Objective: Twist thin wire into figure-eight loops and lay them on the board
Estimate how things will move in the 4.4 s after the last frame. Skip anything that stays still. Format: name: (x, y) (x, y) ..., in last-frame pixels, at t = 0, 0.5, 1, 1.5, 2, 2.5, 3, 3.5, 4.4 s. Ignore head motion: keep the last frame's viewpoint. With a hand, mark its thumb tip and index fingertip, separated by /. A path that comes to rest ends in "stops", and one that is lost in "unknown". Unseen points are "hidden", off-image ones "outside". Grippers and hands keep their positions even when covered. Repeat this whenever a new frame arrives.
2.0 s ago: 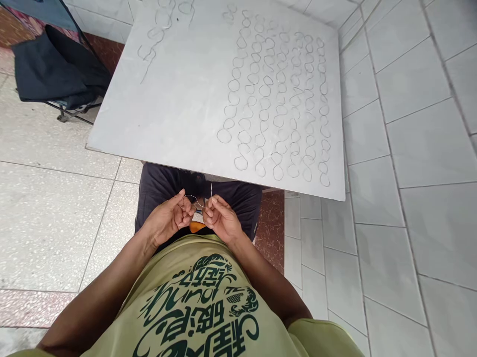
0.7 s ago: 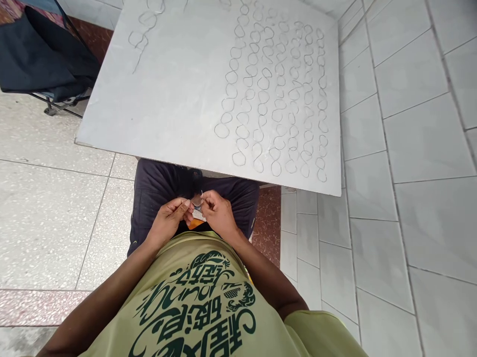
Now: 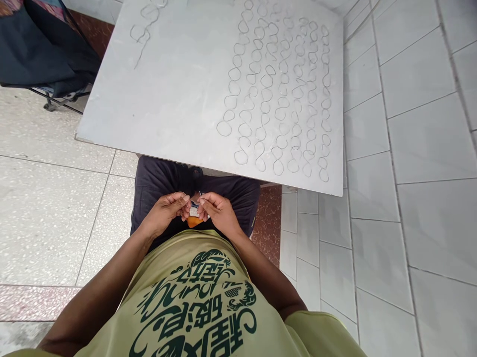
thin wire piece: (195, 200) (195, 201) (189, 198) (191, 196) (192, 198) (193, 196) (195, 196) (198, 197) (185, 166)
left hand: (191, 198)/(190, 208) (194, 201)/(196, 207) (194, 202)/(195, 204) (196, 201)/(196, 202) (196, 202)/(197, 203) (196, 202)/(195, 201) (196, 202)/(195, 203) (197, 205)/(197, 204) (186, 159)/(184, 159)
right hand: (200, 200)/(198, 204) (205, 202)/(199, 204) (202, 203)/(196, 204) (201, 204)/(198, 203) (201, 203)/(195, 202) (201, 205)/(196, 203) (201, 204)/(196, 206) (201, 206)/(198, 204) (215, 192)/(209, 201)

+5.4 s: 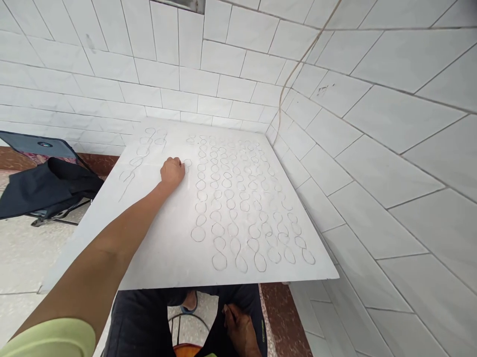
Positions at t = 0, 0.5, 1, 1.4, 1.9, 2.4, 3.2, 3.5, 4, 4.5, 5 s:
thin wire piece: (186, 164) hidden hidden hidden (192, 153) stops
thin wire piece: (160, 142) (160, 142) (160, 142) (160, 142) (160, 142) (160, 142) (170, 184) (163, 198) (155, 296) (170, 322) (169, 307)
left hand: (182, 166)/(182, 166) (190, 178)/(190, 167) (198, 159)/(192, 151) (196, 159)/(186, 150) (180, 161)/(165, 155) (181, 234)/(167, 211) (163, 203)/(169, 196) (152, 219)/(159, 209) (142, 312)/(155, 301) (156, 335)/(165, 318) (177, 329)/(179, 316)
right hand: (226, 306)/(223, 321) (223, 308)/(221, 320) (222, 305)/(221, 319) (221, 306)/(220, 318) (224, 308)/(221, 316) (225, 309)/(221, 318) (226, 311)/(222, 319) (226, 313)/(222, 323) (201, 350)/(192, 341) (187, 336)/(177, 335) (187, 320)/(177, 321)

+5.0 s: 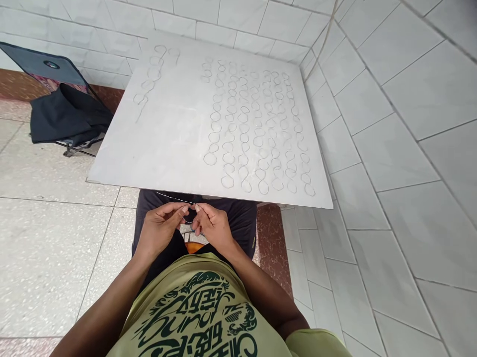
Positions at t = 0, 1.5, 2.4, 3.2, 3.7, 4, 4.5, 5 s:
thin wire piece: (183, 202) (184, 214) (191, 221) (186, 226) (191, 217) (192, 217) (197, 230) (196, 236)
left hand: (189, 209)/(190, 207) (188, 215)/(190, 211) (191, 224)/(195, 219) (194, 228)/(194, 228) (193, 223)/(195, 221) (194, 222)/(196, 220) (197, 233)/(199, 232) (199, 244)/(199, 242)
right hand: (196, 209)/(189, 211) (197, 217)/(194, 228) (198, 221)/(206, 236) (196, 226)/(209, 237) (199, 220)/(207, 235) (199, 220)/(205, 235) (200, 222)/(192, 222) (195, 227)/(195, 227)

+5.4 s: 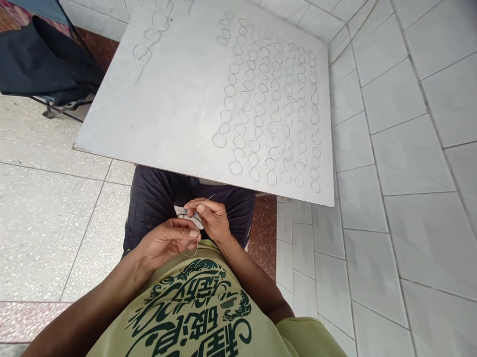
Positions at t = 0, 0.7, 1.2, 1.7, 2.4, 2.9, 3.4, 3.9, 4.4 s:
thin wire piece: (195, 224) (196, 225) (197, 229) (196, 227) (198, 219) (193, 217) stops
left hand: (197, 235)/(197, 237) (197, 233)/(196, 235) (198, 235)/(197, 236) (198, 233)/(196, 238) (203, 227)/(199, 234) (198, 222)/(194, 229) (195, 217)/(191, 222) (195, 217)/(192, 224) (196, 221)/(193, 227)
right hand: (197, 206)/(190, 207) (198, 219)/(188, 219) (194, 210)/(191, 210) (202, 200)/(197, 196) (225, 199)/(204, 189) (203, 204)/(201, 200) (198, 203)/(195, 207) (201, 203)/(192, 200) (202, 208)/(191, 203)

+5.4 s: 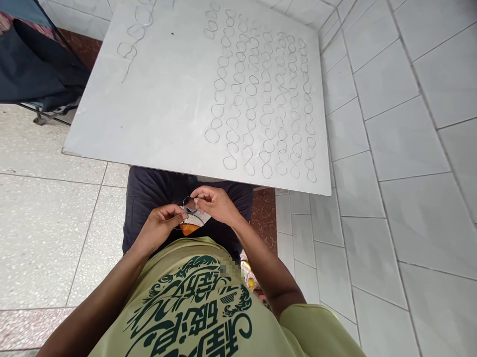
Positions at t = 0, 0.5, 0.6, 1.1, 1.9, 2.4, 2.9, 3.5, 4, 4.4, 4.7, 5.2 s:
thin wire piece: (187, 208) (186, 206) (186, 207) (186, 211) (182, 205) (181, 203) (182, 207) (184, 207) (186, 200) (184, 200) (181, 201) (185, 203)
left hand: (190, 214)/(187, 221) (188, 214)/(186, 219) (187, 216)/(185, 221) (187, 218)/(184, 224) (182, 210)/(177, 215) (181, 208)/(178, 213) (182, 210)/(177, 214) (186, 209)/(183, 213) (178, 201)/(186, 204) (181, 204)/(185, 206) stops
right hand: (196, 202)/(192, 199) (198, 193)/(194, 197) (199, 194)/(195, 196) (190, 200)/(189, 202) (190, 199)/(191, 202) (187, 200)/(187, 194) (192, 209)/(188, 213) (191, 212)/(193, 214) (195, 205)/(196, 207) (195, 206)/(195, 209) (194, 208)/(190, 203) (194, 201)/(193, 208)

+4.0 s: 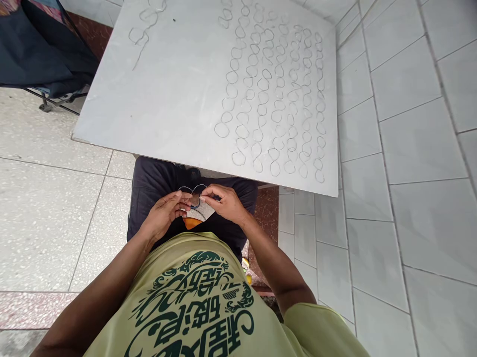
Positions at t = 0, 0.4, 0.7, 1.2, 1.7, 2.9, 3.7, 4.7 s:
left hand: (185, 193)/(192, 197) (187, 197)/(191, 199) (186, 193)/(190, 199) (187, 196)/(190, 196) (190, 203)/(194, 196) (199, 216)/(195, 205) (201, 212)/(196, 206) (188, 202)/(192, 197)
right hand: (201, 199)/(202, 201) (201, 199)/(200, 202) (200, 201)/(196, 196) (200, 194)/(199, 201) (201, 190)/(208, 204) (200, 193)/(202, 204) (205, 188)/(203, 196) (204, 187)/(203, 194)

